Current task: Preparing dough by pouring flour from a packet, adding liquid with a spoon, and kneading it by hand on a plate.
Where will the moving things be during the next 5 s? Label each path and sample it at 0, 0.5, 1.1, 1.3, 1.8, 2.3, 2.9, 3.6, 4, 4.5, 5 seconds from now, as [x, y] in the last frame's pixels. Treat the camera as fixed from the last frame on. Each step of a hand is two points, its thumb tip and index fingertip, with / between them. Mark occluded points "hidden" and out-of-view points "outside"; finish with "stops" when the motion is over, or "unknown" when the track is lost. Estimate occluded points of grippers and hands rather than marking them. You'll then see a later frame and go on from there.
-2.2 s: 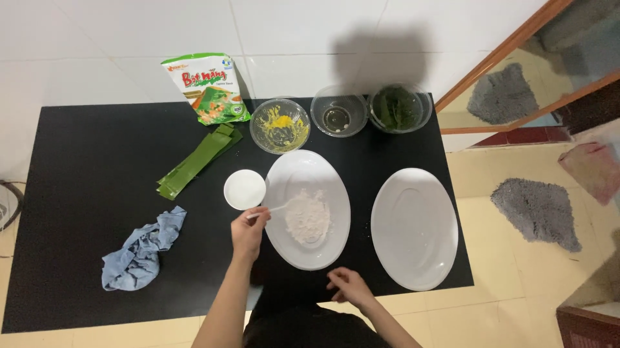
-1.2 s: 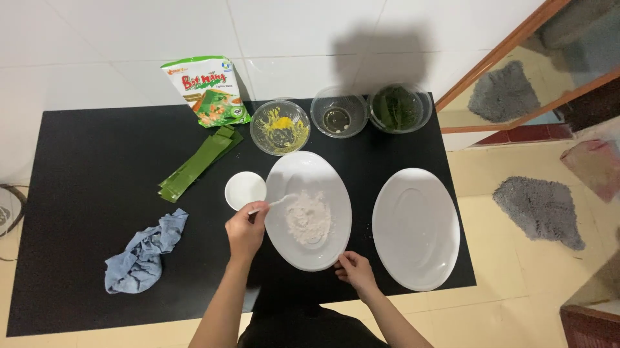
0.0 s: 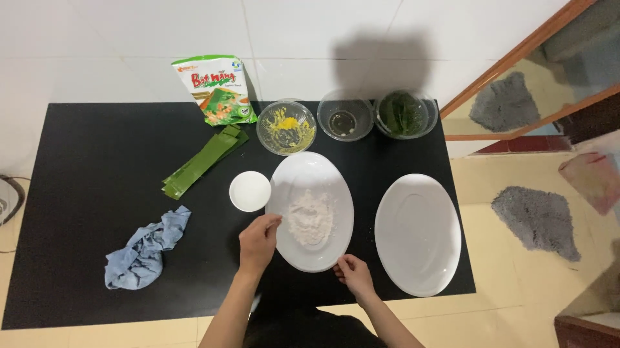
white plastic spoon: [289, 217] [229, 203] [234, 205] [254, 207] [287, 197] [291, 203] [296, 215] [282, 209] [302, 224] [300, 200] [291, 189]
left hand: [278, 224]/[281, 219] [216, 210]/[219, 206] [225, 209]/[226, 207] [241, 212]/[242, 210] [272, 201]/[275, 199] [275, 207]/[281, 205] [287, 212]/[292, 211] [270, 213]/[274, 210] [289, 226]/[295, 222] [289, 195]/[296, 194] [275, 193]/[282, 192]

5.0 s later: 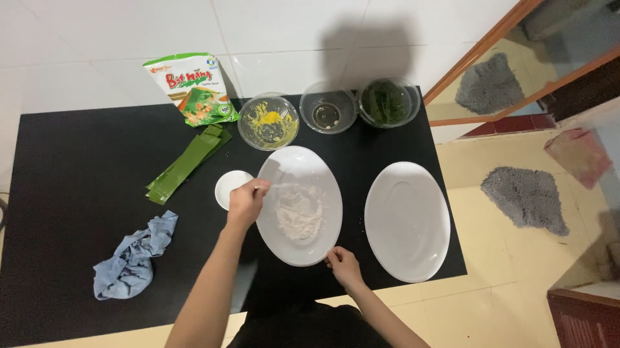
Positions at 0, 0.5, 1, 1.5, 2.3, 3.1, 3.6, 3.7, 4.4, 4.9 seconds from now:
white plastic spoon: [278, 186] [292, 213] [281, 188] [299, 209] [292, 211] [275, 216] [294, 215] [287, 200] [291, 222] [295, 213]
left hand: [262, 191]/[270, 189] [281, 215]/[287, 214] [268, 190]/[274, 187] [291, 205]/[295, 207] [283, 211]/[287, 211] [262, 221]/[265, 217] [282, 217]/[288, 215] [277, 204]/[282, 200] [279, 218]/[286, 218] [284, 211]/[291, 211]

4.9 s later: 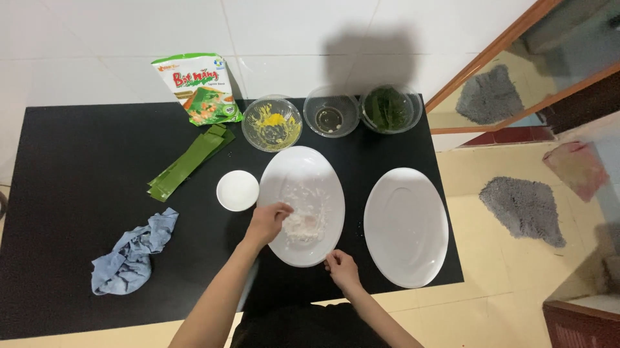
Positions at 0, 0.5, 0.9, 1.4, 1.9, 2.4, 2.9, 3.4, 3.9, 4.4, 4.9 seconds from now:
white plastic spoon: [295, 215] [280, 207] [280, 209] [268, 192] [278, 185] [285, 191] [298, 219] [289, 227] [284, 219] [297, 238] [279, 236]
left hand: [284, 212]/[291, 212] [269, 209]/[275, 206] [270, 207]/[276, 204] [256, 197]/[264, 192] [268, 189]/[274, 186] [275, 193]/[282, 194] [292, 214]/[297, 215] [275, 229]/[284, 228] [274, 226]/[280, 222] [278, 244]/[291, 239] [256, 248]/[262, 238]

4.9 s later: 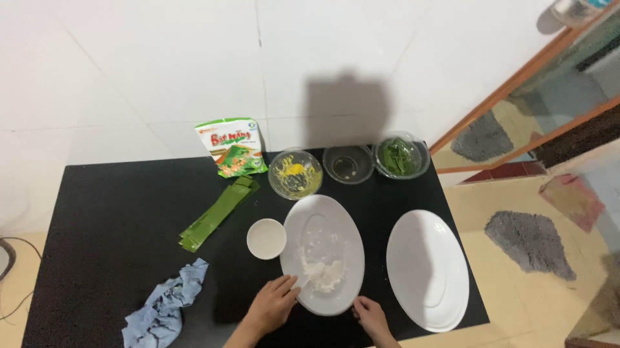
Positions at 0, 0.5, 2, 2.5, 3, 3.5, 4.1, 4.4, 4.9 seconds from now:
green and white flour packet: [232, 147] [232, 145] [286, 324] [302, 313] [303, 320] [300, 320] [307, 318] stops
left hand: [292, 298]/[297, 288] [214, 139]/[195, 134] [280, 306]/[288, 300] [313, 283]/[313, 282] [320, 294]/[312, 294] [317, 289]/[315, 291] [319, 284]/[317, 287] [313, 288]/[310, 291] [318, 286]/[315, 287]
right hand: [355, 297]/[349, 306] [376, 323]/[375, 315] [310, 332]/[304, 307] [338, 305]/[311, 308] [335, 305]/[311, 309] [331, 304]/[310, 307] [332, 296]/[316, 312] [327, 297]/[312, 316] [333, 295]/[317, 308]

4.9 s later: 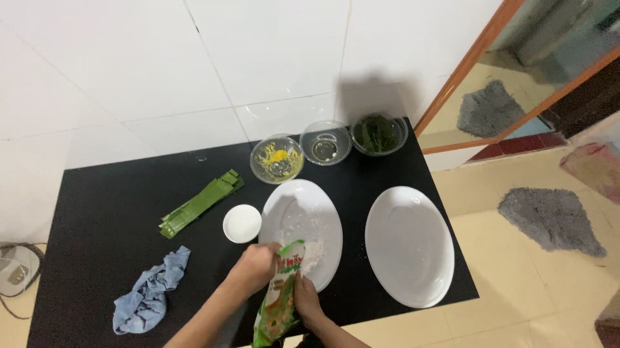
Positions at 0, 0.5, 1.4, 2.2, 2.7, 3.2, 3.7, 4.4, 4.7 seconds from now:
white plastic spoon: hidden hidden [273, 269] [273, 269] [273, 269] [283, 249] stops
green and white flour packet: [280, 293] [277, 301] [233, 252] [198, 139] stops
left hand: [276, 259]/[274, 261] [270, 274]/[265, 276] [198, 244]/[198, 234] [175, 122]/[179, 122] [269, 269]/[266, 257] [271, 272]/[273, 276] [263, 265]/[266, 273] [264, 247]/[268, 246] [263, 245]/[268, 245]
right hand: [297, 269]/[284, 283] [292, 281]/[280, 289] [248, 247]/[251, 247] [296, 226]/[304, 214] [341, 249]/[351, 245] [332, 268]/[340, 257] [333, 274]/[336, 260] [306, 255]/[313, 242] [291, 252]/[302, 240]

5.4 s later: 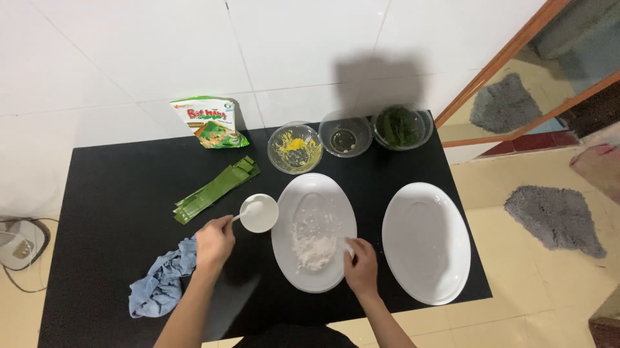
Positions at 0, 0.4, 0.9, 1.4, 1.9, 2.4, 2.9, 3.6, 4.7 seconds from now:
white plastic spoon: [244, 214] [246, 218] [245, 226] [292, 247] [294, 240] [294, 245] [313, 251] [304, 232] [327, 202]
left hand: [232, 223]/[234, 219] [232, 226]/[236, 222] [233, 233]/[238, 230] [276, 253]/[281, 248] [270, 250]/[280, 245] [281, 255]/[286, 249] [305, 257]/[308, 257] [302, 226]/[306, 229] [326, 195]/[323, 197]
right hand: [346, 251]/[346, 243] [352, 258]/[360, 250] [351, 258]/[352, 254] [351, 265]/[351, 263] [349, 267]/[351, 267] [348, 269]/[347, 271] [348, 267]/[346, 270] [345, 263]/[342, 271] [344, 253]/[344, 253]

